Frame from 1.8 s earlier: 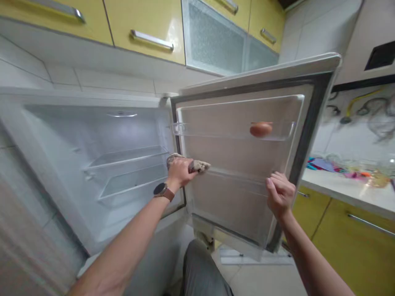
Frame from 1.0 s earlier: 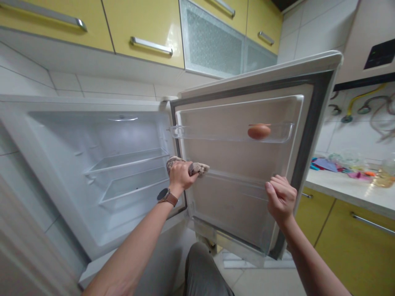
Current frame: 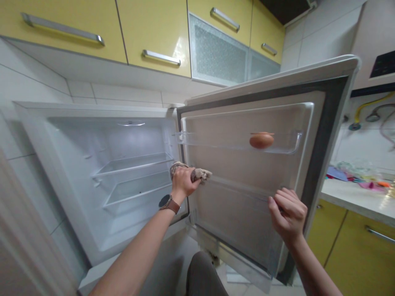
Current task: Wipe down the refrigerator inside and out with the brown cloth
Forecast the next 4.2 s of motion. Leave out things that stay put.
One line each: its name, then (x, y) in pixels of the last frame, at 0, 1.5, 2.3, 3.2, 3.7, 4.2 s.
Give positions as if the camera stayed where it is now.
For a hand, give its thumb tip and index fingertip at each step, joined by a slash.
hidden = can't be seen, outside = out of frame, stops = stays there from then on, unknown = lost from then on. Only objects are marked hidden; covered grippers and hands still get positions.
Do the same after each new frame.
brown patterned cloth: (193, 173) (188, 174) (194, 171) (203, 177) (203, 175) (192, 171)
white refrigerator door: (250, 173) (248, 172) (244, 168) (247, 171) (251, 171) (252, 173)
left hand: (198, 178)/(196, 174) (193, 179)/(191, 173) (202, 176)/(198, 174) (226, 183)/(216, 184) (222, 176)/(211, 178) (198, 166)/(192, 169)
right hand: (267, 197)/(283, 214) (260, 203)/(276, 223) (270, 188)/(284, 204) (266, 196)/(281, 216) (268, 194)/(283, 213) (264, 199)/(280, 219)

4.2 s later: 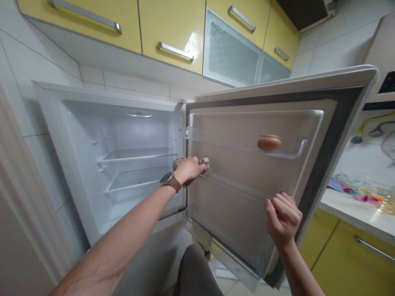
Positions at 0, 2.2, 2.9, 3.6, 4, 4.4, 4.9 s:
brown patterned cloth: (196, 167) (204, 171) (248, 190) (258, 196) (214, 175) (217, 176) (262, 198)
white refrigerator door: (256, 174) hidden (244, 170) (242, 169) (242, 168) (240, 166) (237, 164)
left hand: (203, 163)/(196, 166) (212, 170)/(206, 170) (266, 182)/(256, 183) (272, 188)/(257, 191) (222, 167)/(215, 172) (223, 169)/(217, 173) (278, 189)/(266, 195)

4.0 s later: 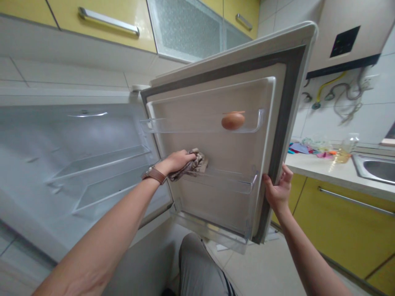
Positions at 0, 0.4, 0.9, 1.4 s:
brown patterned cloth: (190, 165) (193, 167) (236, 178) (231, 177)
white refrigerator door: (217, 152) (215, 151) (212, 149) (210, 145)
left hand: (196, 156)/(191, 162) (197, 157)/(193, 163) (248, 167)/(240, 174) (236, 165)/(232, 172)

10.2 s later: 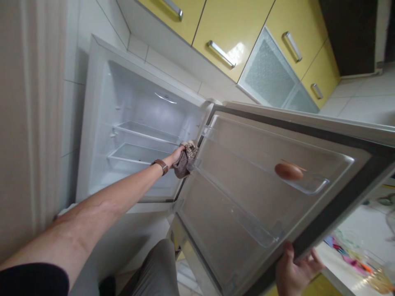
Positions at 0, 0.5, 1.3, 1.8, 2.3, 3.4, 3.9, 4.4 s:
brown patterned cloth: (185, 159) (150, 196) (158, 267) (165, 286) (167, 283) outside (343, 265) outside
white refrigerator door: hidden (258, 196) (253, 183) (253, 183) (253, 183) (250, 183) (236, 190) (233, 189)
left hand: (186, 146)/(192, 146) (146, 182)/(156, 179) (152, 240)/(169, 232) (158, 257)/(171, 255) (149, 265)/(164, 261) (189, 255)/(195, 240) (195, 260)/(195, 260) (206, 254)/(206, 260)

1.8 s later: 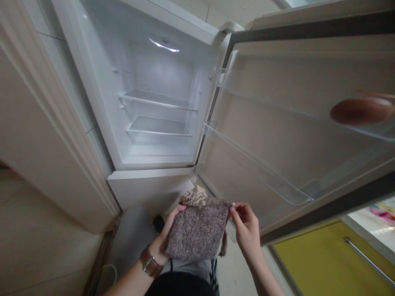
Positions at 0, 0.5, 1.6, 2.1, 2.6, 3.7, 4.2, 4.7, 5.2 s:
brown patterned cloth: (197, 226) (198, 224) (292, 265) outside outside outside outside (337, 197) (286, 218)
white refrigerator door: (287, 140) (287, 140) (281, 141) (260, 151) (256, 150) (253, 142) (253, 143) (254, 141) (255, 135)
left hand: (188, 207)/(199, 206) (182, 212)/(193, 210) (214, 206)/(218, 196) (219, 209)/(219, 210) (228, 206)/(229, 209) (234, 205)/(234, 208) stops
right hand: (230, 209)/(231, 213) (230, 224)/(220, 217) (314, 276)/(313, 267) unknown

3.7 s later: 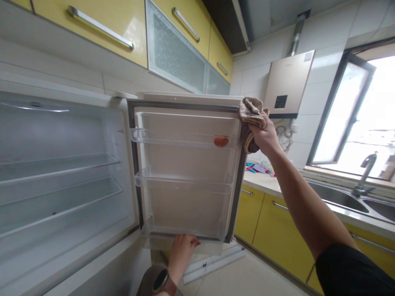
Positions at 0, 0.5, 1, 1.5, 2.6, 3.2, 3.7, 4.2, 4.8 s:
brown patterned cloth: (252, 121) (253, 148) (244, 187) (235, 219) (232, 256) (231, 257) (231, 257) (234, 237) (241, 205)
white refrigerator door: (186, 171) (187, 172) (186, 170) (184, 165) (182, 163) (181, 165) (185, 167) (189, 170) (190, 172)
right hand: (249, 124)/(249, 119) (247, 149)/(246, 143) (239, 188)/(239, 177) (236, 228)/(232, 214) (232, 267)/(228, 261) (231, 268)/(228, 263) (232, 270)/(228, 263) (234, 234)/(233, 226) (240, 200)/(242, 191)

